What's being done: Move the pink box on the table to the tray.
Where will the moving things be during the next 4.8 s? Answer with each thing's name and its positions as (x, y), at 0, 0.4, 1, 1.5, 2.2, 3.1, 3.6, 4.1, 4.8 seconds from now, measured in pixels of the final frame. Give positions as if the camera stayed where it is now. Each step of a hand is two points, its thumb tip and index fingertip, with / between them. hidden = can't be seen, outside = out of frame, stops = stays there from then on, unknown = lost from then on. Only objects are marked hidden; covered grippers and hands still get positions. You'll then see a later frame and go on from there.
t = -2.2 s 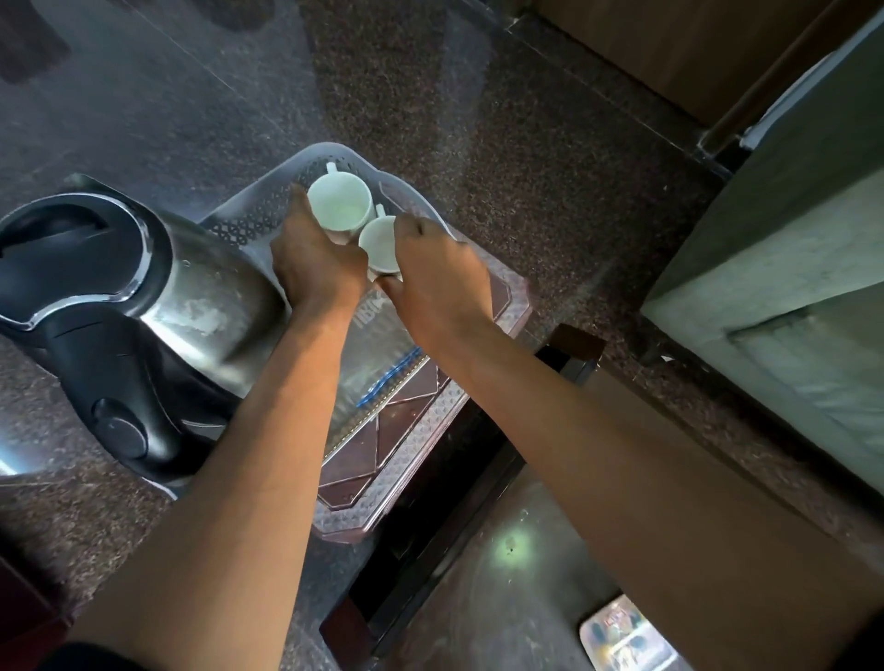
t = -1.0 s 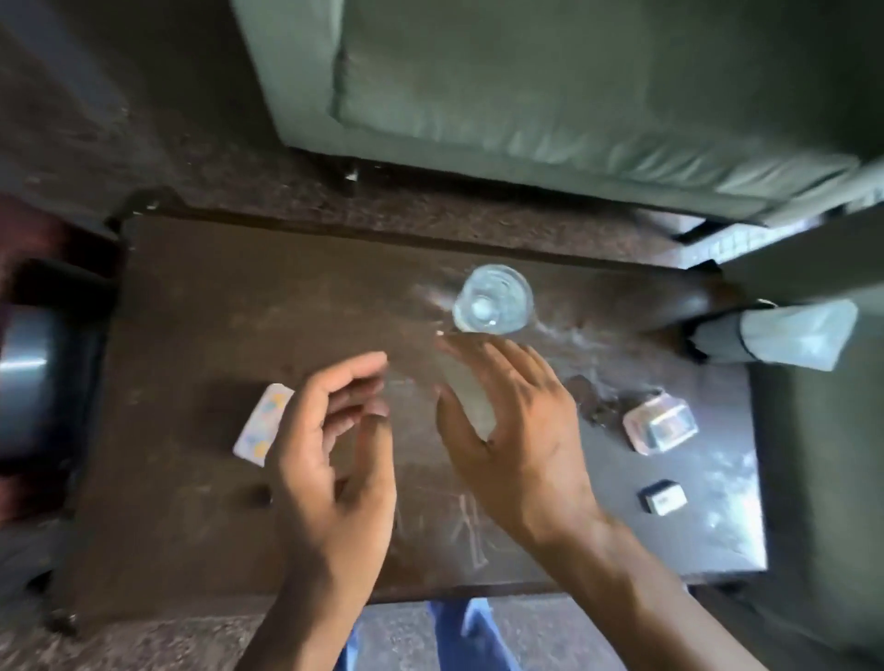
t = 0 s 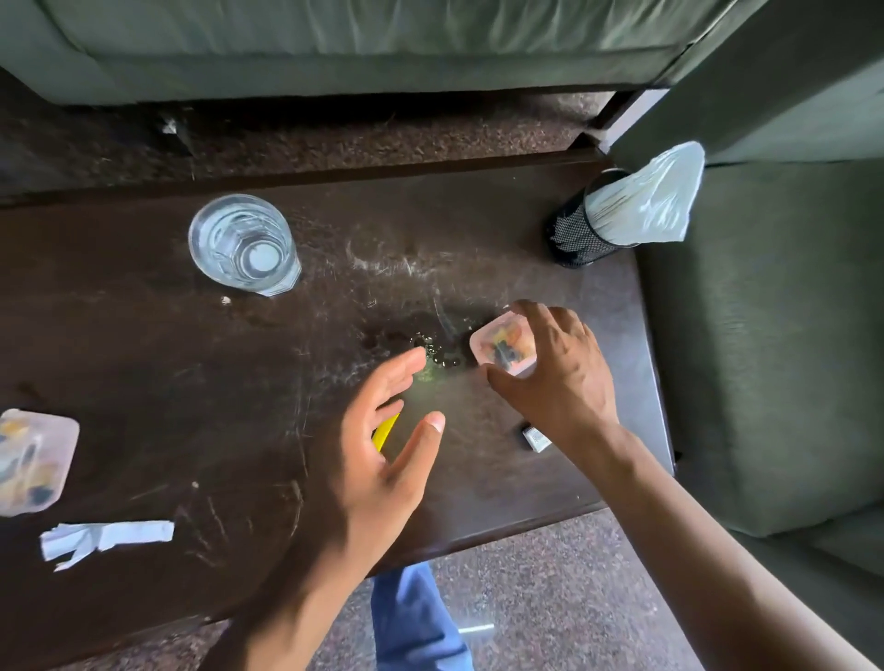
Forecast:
small clear box with pink lid: (504, 344) (348, 363) outside outside outside outside outside outside outside
small clear box with pink lid: (30, 462) (30, 462) (30, 462) (14, 474) outside outside outside outside outside
left hand: (431, 417)/(422, 354) (375, 419)/(310, 315) outside outside outside outside outside outside outside
right hand: (485, 372)/(512, 311) (330, 388)/(351, 319) (52, 367)/(72, 374) (27, 488)/outside outside outside outside outside outside

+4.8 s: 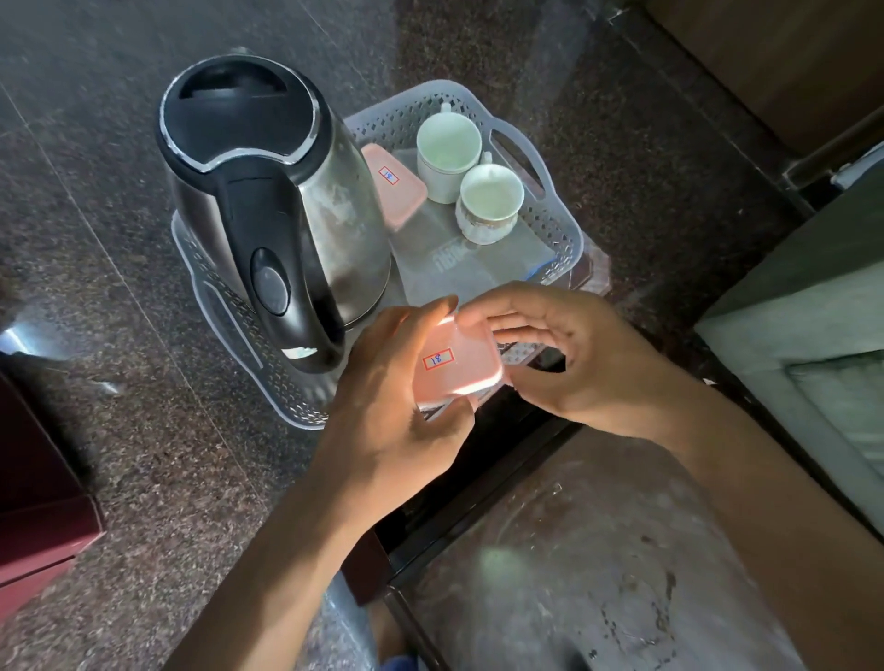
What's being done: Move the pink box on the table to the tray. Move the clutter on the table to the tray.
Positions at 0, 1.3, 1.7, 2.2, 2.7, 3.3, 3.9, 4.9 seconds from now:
small clear box with pink lid: (456, 360) (430, 243) stops
left hand: (457, 399)/(452, 304) (454, 394)/(435, 312) (460, 400)/(494, 354) outside outside outside outside outside
right hand: (509, 371)/(466, 323) (441, 291)/(454, 258) (490, 310)/(500, 274) outside/(770, 654) outside outside outside outside

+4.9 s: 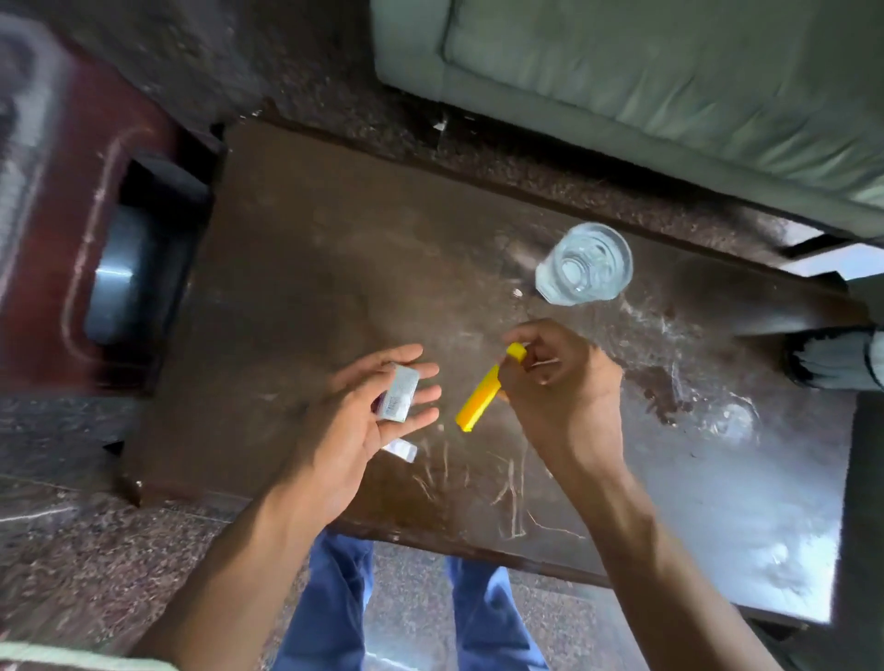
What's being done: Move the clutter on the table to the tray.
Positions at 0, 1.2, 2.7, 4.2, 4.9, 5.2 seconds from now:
tiny blue and white box: (398, 393) outside outside hidden hidden outside
yellow stick: (489, 387) outside outside stops
bunch of white paper strips: (401, 450) hidden hidden (367, 431) (330, 396) (162, 320)
left hand: (388, 377)/(417, 361) outside outside (282, 406)/(277, 351) (287, 415)/(278, 370) (154, 349)/(186, 327)
right hand: (514, 364)/(505, 344) outside outside (387, 449)/(377, 412) (345, 431)/(350, 414) (183, 366)/(192, 347)

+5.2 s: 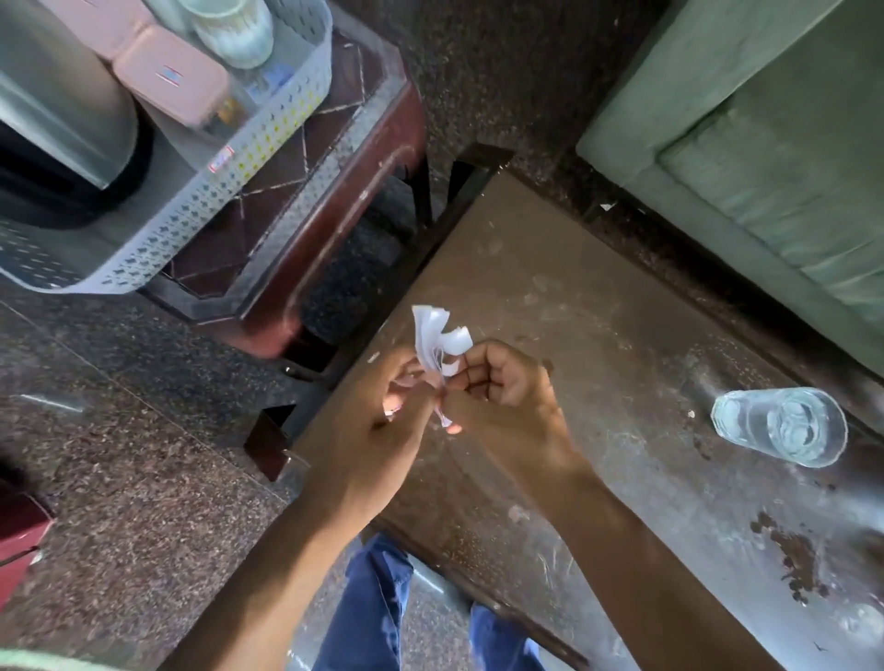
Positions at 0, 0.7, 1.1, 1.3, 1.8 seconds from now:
bunch of white paper strips: (438, 353) (195, 59) (239, 129) (236, 122) (223, 126)
left hand: (431, 380)/(449, 364) (162, 75)/(187, 26) (201, 129)/(223, 96) (203, 124)/(214, 107) (210, 120)/(221, 100)
right hand: (435, 398)/(445, 382) (290, 106)/(279, 67) (256, 100)/outside (244, 99)/outside (245, 91)/outside

